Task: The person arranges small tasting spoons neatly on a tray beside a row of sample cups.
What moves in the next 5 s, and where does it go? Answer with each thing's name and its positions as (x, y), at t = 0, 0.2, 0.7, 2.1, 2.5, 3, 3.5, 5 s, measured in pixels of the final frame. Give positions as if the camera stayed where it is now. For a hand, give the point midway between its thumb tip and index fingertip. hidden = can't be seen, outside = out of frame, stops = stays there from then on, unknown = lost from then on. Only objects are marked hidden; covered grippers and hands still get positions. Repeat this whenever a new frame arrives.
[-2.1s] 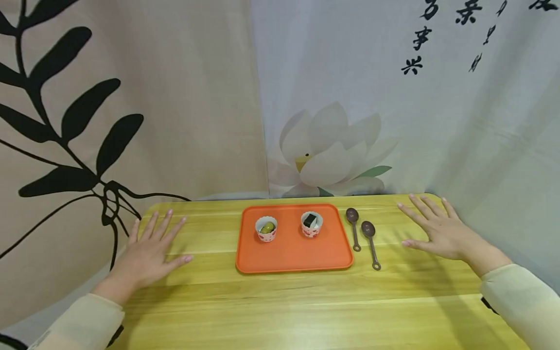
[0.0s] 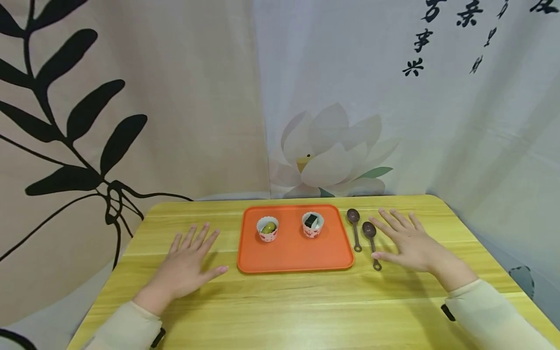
right hand: (365, 235) (361, 237) (354, 239) (333, 243) unknown

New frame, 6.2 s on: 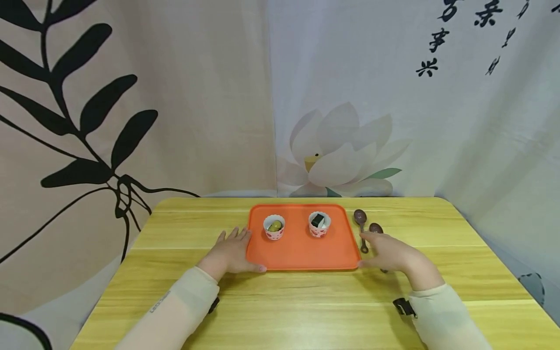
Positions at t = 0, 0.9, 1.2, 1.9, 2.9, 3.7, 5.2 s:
right hand: (352, 248) (365, 240) (369, 241) (375, 243) (375, 247) stops

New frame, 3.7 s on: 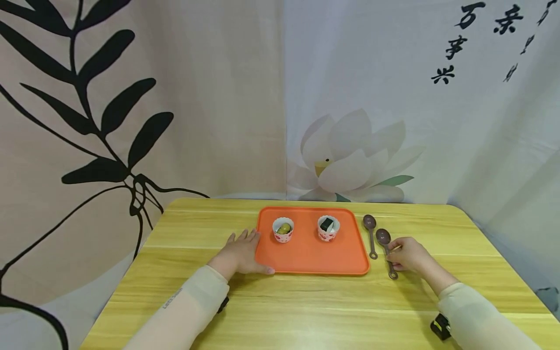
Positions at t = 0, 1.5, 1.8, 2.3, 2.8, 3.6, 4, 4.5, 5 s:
brown plastic spoon: (387, 250) (389, 254) (389, 253) (392, 251) (393, 247) (385, 243) (380, 240) (372, 236) (361, 232)
right hand: (382, 254) (383, 257) (384, 257) (386, 255) (387, 252) (380, 249) (373, 245) (366, 241) (356, 237)

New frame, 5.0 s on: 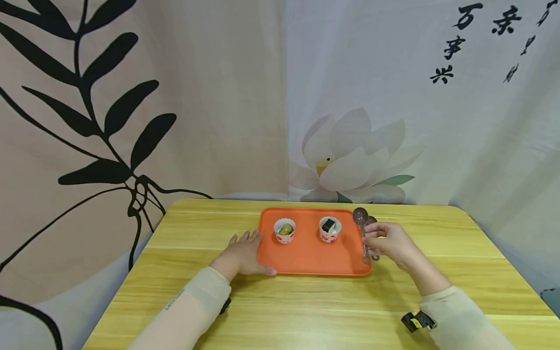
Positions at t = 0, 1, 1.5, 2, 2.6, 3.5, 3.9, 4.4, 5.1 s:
brown plastic spoon: (362, 231) (339, 230) (328, 232) (319, 232) (311, 234) (307, 241) stops
right hand: (357, 236) (334, 232) (323, 235) (314, 235) (306, 236) (301, 242) (300, 244) stops

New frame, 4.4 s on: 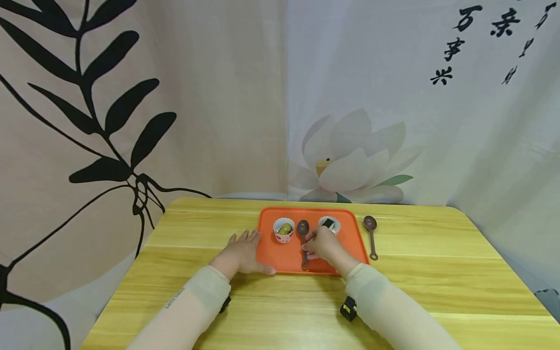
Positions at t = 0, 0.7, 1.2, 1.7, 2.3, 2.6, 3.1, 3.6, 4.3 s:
right hand: (298, 244) (298, 245) (298, 246) (298, 246) (300, 246) (303, 244) (308, 241) (315, 240) (329, 242)

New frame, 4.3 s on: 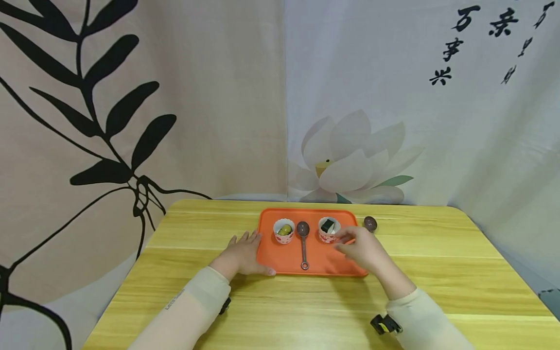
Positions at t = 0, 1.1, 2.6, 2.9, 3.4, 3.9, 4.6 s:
right hand: (329, 242) (350, 234) (366, 231) (367, 233) (369, 236) stops

